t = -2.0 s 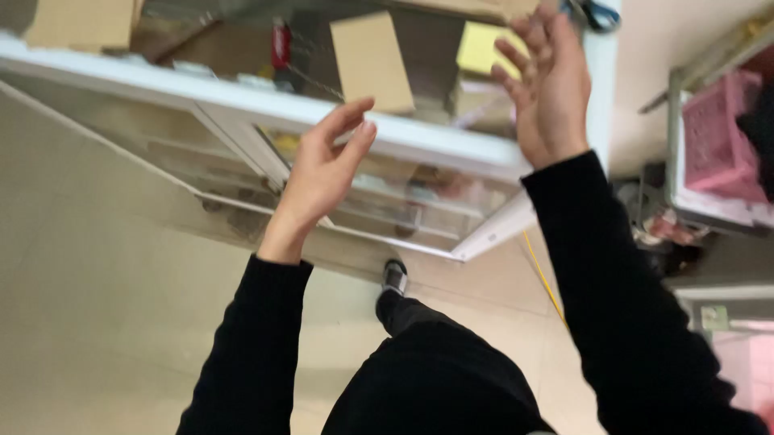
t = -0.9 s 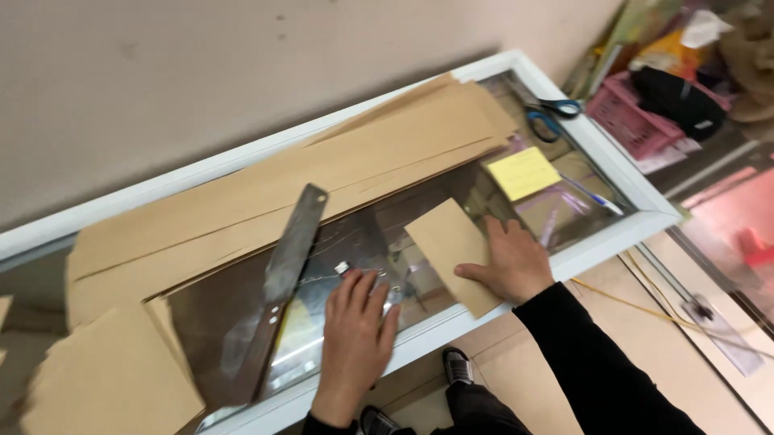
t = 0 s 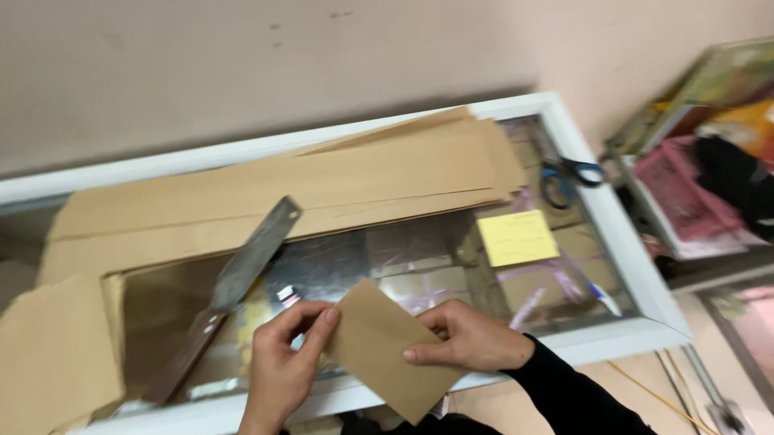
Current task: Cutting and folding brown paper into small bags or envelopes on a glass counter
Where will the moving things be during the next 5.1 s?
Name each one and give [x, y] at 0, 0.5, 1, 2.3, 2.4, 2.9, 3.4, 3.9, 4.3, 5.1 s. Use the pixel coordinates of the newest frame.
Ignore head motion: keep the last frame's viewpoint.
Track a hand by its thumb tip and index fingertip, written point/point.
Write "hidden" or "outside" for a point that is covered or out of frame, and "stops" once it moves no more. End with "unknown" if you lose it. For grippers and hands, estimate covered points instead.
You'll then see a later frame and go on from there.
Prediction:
small folded brown paper: [389, 350] [411, 265] [457, 272] [447, 267] [446, 267] [422, 290] [403, 310] [418, 309] [422, 311] [439, 323]
wooden-handled cleaver: [227, 296] [230, 292] [282, 306] [277, 306] [277, 306] [301, 304] [325, 296] [310, 303] [295, 314] [298, 314]
left hand: [332, 314]/[338, 317] [225, 329]/[204, 299] [263, 344]/[247, 314] [260, 342]/[244, 314] [262, 341]/[244, 314] [293, 334]/[276, 308] [319, 322]/[301, 296] [300, 333]/[283, 302] [284, 348]/[267, 314] [278, 346]/[266, 314]
right hand: [405, 358]/[408, 358] [427, 267]/[422, 271] [473, 278]/[463, 280] [462, 270]/[456, 270] [461, 270]/[455, 267] [440, 295]/[435, 295] [421, 316]/[413, 315] [437, 316]/[428, 314] [439, 316]/[430, 317] [455, 327]/[443, 326]

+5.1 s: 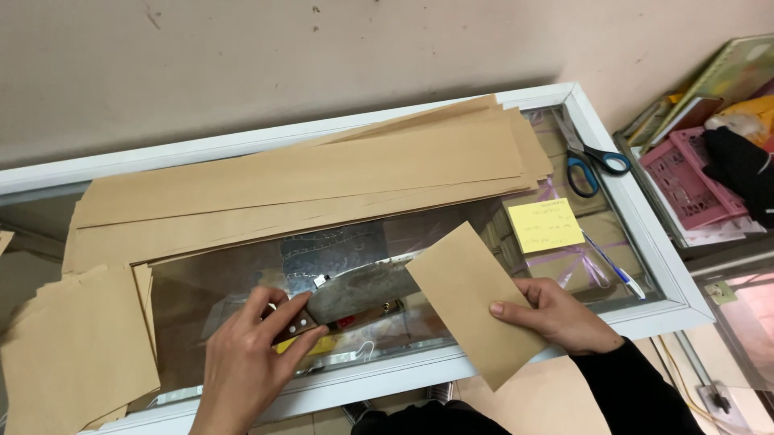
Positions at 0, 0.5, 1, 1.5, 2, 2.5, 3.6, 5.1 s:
small folded brown paper: [479, 304] [459, 315] [470, 320] [468, 334] [472, 340] [387, 261] [35, 370] hidden
wooden-handled cleaver: [342, 297] [385, 290] [347, 305] [384, 298] [296, 272] [221, 338] [225, 332] [225, 332]
left hand: [322, 329]/[308, 299] [373, 318]/[358, 286] [329, 333]/[315, 302] [371, 331]/[357, 290] [279, 309]/[259, 282] [210, 379]/[178, 360] [26, 413]/outside [404, 290]/[394, 269]
right hand: [493, 308]/[477, 309] [475, 319]/[457, 314] [488, 323]/[470, 319] [484, 337]/[465, 328] [487, 347]/[474, 343] [408, 271]/[392, 281] [227, 346]/[222, 334] [513, 127]/[514, 137]

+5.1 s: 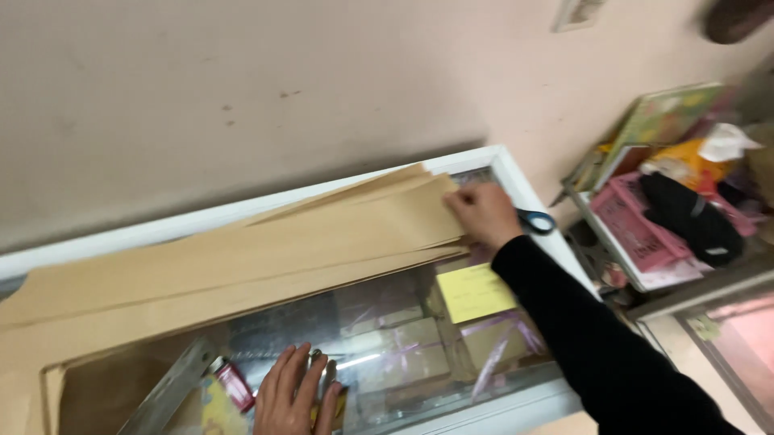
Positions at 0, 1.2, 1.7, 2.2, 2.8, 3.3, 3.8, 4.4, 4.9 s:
long brown paper strip: [242, 254] [531, 379] [336, 378] [214, 370] [361, 373] [357, 363] stops
right hand: [444, 198]/[450, 205] [580, 398]/[581, 408] [619, 421]/[612, 427] [524, 386]/[522, 390] [492, 378]/[474, 388] [489, 350]/[476, 371] [478, 358]/[488, 381] [477, 356]/[487, 384] [478, 357]/[480, 382]

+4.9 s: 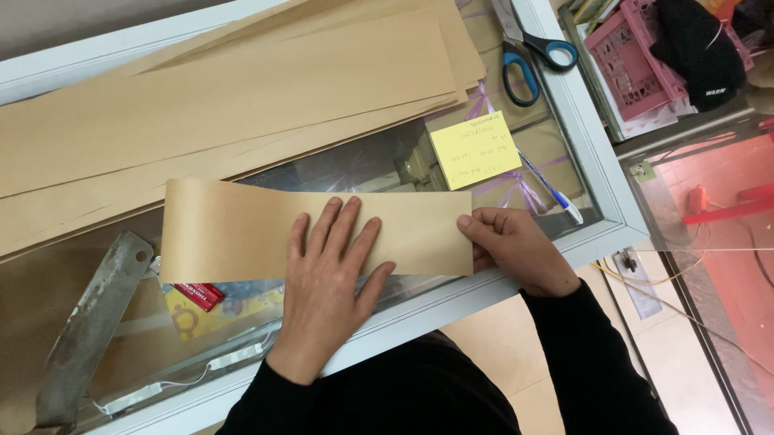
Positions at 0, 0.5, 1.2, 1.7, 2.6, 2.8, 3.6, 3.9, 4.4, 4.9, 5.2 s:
red lighter: [193, 290] [193, 290] [193, 290] [193, 290] [193, 290] [193, 290] [193, 290] [193, 290] [182, 267] [240, 265] [241, 234]
long brown paper strip: [317, 233] [319, 233] [319, 233] [345, 236] [434, 243] [431, 243] [399, 268] [401, 265] [404, 261] stops
left hand: [391, 262]/[375, 223] [392, 261]/[378, 223] [391, 263]/[377, 223] [402, 278]/[388, 232] [307, 303]/[303, 250] [294, 307]/[290, 253] [277, 314]/[275, 259] [241, 316]/[231, 257] [185, 302]/[140, 257] [240, 287]/[237, 267] [242, 255]/[238, 235]
right hand: [459, 220]/[459, 245] [459, 220]/[465, 246] [459, 219]/[467, 245] [482, 216]/[485, 232] [557, 222]/[555, 239] [558, 221]/[551, 233] [304, 269]/[300, 241] [287, 270]/[288, 241] [274, 301]/[274, 260] [267, 320]/[266, 269] [267, 317]/[268, 270]

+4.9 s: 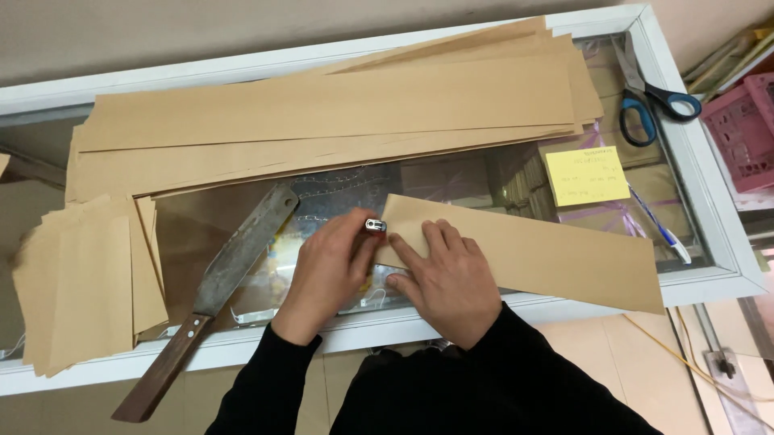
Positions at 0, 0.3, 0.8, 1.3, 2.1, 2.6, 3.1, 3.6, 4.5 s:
wooden-handled cleaver: [214, 291] [214, 291] [214, 291] [214, 291] [214, 291] [214, 291] [214, 291] [218, 295] [327, 268]
red lighter: [371, 230] [377, 205] [379, 183] [369, 235] [331, 267] [327, 262] [322, 256] stops
long brown paper strip: [520, 251] [519, 250] [517, 251] [517, 253] [522, 252] [488, 281] [453, 272] [479, 260] [518, 250]
left hand: [376, 242]/[379, 224] [381, 218]/[383, 201] [382, 197]/[382, 176] [371, 251]/[375, 235] [339, 281]/[320, 239] [387, 244]/[375, 214] [334, 259]/[334, 255] [223, 323]/[182, 296] [320, 304]/[296, 268]
right hand: [386, 276]/[392, 237] [387, 275]/[393, 238] [386, 274]/[391, 236] [390, 277]/[393, 238] [457, 261]/[474, 199] [476, 261]/[485, 260] [445, 271]/[439, 277] [474, 234]/[463, 243] [529, 235]/[503, 237]

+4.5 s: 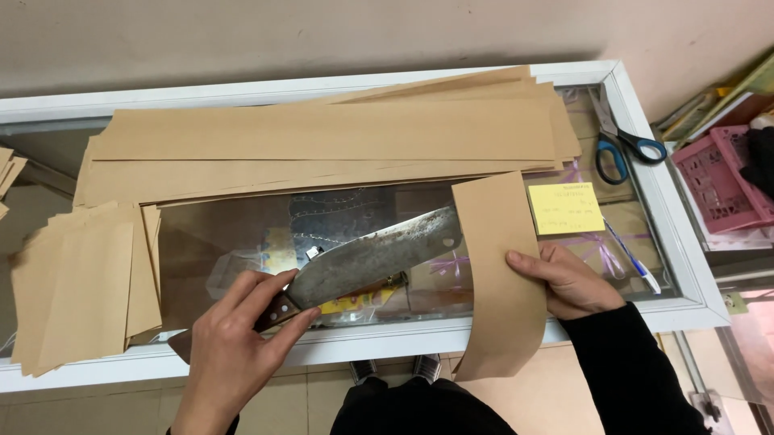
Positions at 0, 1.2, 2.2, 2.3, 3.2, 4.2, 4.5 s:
wooden-handled cleaver: [321, 280] [334, 282] [358, 267] [344, 271] [350, 270] [348, 268] [377, 271]
long brown paper strip: [502, 272] [485, 278] [495, 287] [500, 286] [501, 287] [496, 291] [482, 294]
left hand: [313, 311]/[293, 276] [332, 309]/[313, 275] [354, 292]/[335, 258] [339, 298]/[322, 263] [345, 295]/[328, 260] [341, 294]/[325, 260] [372, 297]/[354, 258]
right hand: [512, 258]/[489, 259] [488, 268]/[476, 269] [493, 276]/[482, 282] [497, 276]/[485, 282] [499, 283]/[489, 290] [498, 291]/[486, 296] [487, 294]/[474, 297]

